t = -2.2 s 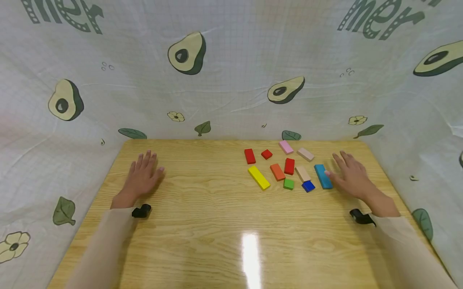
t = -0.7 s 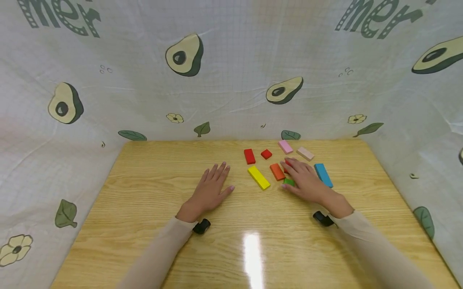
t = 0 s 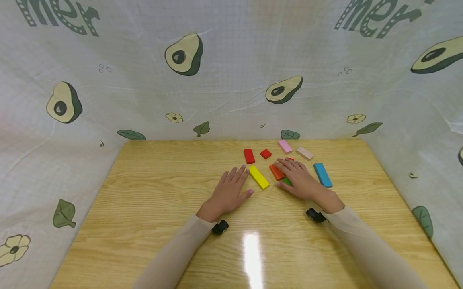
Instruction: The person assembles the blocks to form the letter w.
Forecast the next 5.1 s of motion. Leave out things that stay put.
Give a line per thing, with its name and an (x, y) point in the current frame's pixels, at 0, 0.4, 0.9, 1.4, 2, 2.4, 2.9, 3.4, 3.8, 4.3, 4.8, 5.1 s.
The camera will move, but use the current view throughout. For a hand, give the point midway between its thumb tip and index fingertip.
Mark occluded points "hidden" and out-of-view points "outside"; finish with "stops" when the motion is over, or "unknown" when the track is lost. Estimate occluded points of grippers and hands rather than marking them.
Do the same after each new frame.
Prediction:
long yellow block: (259, 177) (259, 177) (259, 177) (259, 177) (258, 177) (257, 177) (243, 180) (215, 186) (203, 190) stops
orange block: (276, 172) (276, 172) (276, 172) (276, 172) (276, 172) (276, 172) (276, 172) (275, 172) (275, 173) (272, 176) (256, 172) (244, 173)
left hand: (253, 182) (260, 183) (261, 183) (262, 185) (262, 184) (262, 183) (248, 185) (219, 192) (207, 197) (203, 198) stops
right hand: (278, 174) (276, 175) (277, 175) (277, 175) (277, 174) (277, 174) (277, 174) (276, 175) (276, 176) (273, 177) (256, 175) (243, 176)

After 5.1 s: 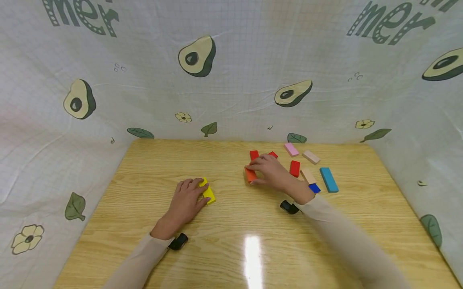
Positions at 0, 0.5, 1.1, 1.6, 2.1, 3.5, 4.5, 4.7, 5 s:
orange block: (250, 174) (229, 176) (211, 170) (203, 168) (200, 169) stops
right hand: (250, 177) (227, 178) (208, 172) (199, 169) (196, 171) (197, 173) (199, 172) (202, 172) (211, 171)

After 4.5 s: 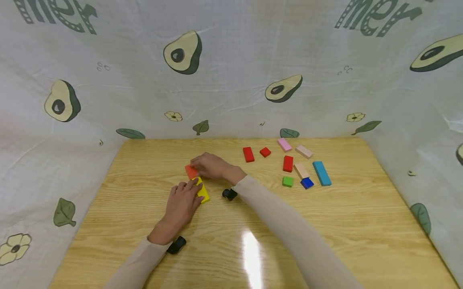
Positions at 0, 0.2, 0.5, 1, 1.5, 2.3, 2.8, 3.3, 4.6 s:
green square block: (288, 181) (288, 181) (288, 181) (288, 181) (288, 181) (288, 181) (288, 181) (288, 182) (259, 189)
left hand: (202, 194) (202, 194) (202, 193) (199, 184) stops
right hand: (192, 172) (195, 171) (203, 170) (234, 170) (269, 173) (289, 183) (289, 186) (289, 185) (260, 193)

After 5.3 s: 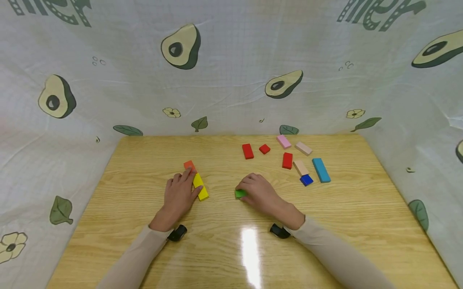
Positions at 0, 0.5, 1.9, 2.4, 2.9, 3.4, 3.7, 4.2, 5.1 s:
green square block: (241, 193) (225, 198) (214, 199) stops
right hand: (239, 197) (223, 203) (211, 203) (212, 201) (232, 181) (246, 164) (247, 160) (243, 155) (243, 154)

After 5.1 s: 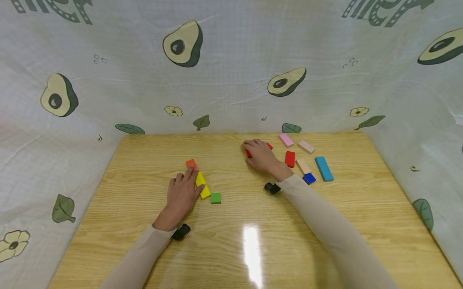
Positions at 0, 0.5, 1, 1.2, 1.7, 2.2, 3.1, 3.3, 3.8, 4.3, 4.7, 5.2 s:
red rectangular block: (248, 151) (249, 151) (248, 157) (244, 161) (234, 179) (228, 186) stops
right hand: (245, 152) (247, 151) (245, 157) (241, 162) (231, 182) (225, 189) (223, 190) (223, 189) (240, 178) (270, 168) (291, 166) (306, 167)

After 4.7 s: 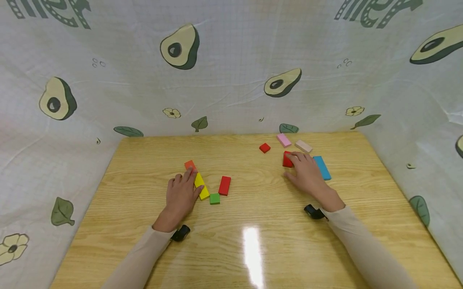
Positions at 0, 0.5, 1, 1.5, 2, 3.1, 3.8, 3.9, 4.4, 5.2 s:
plain wooden block: (301, 165) (301, 165) (299, 166) (299, 167) (299, 168) (275, 164) (245, 165) (241, 166) (230, 166) (229, 166)
right hand: (288, 165) (304, 166) (302, 167) (302, 167) (300, 170) (275, 166) (244, 165) (240, 165) (229, 165) (229, 165)

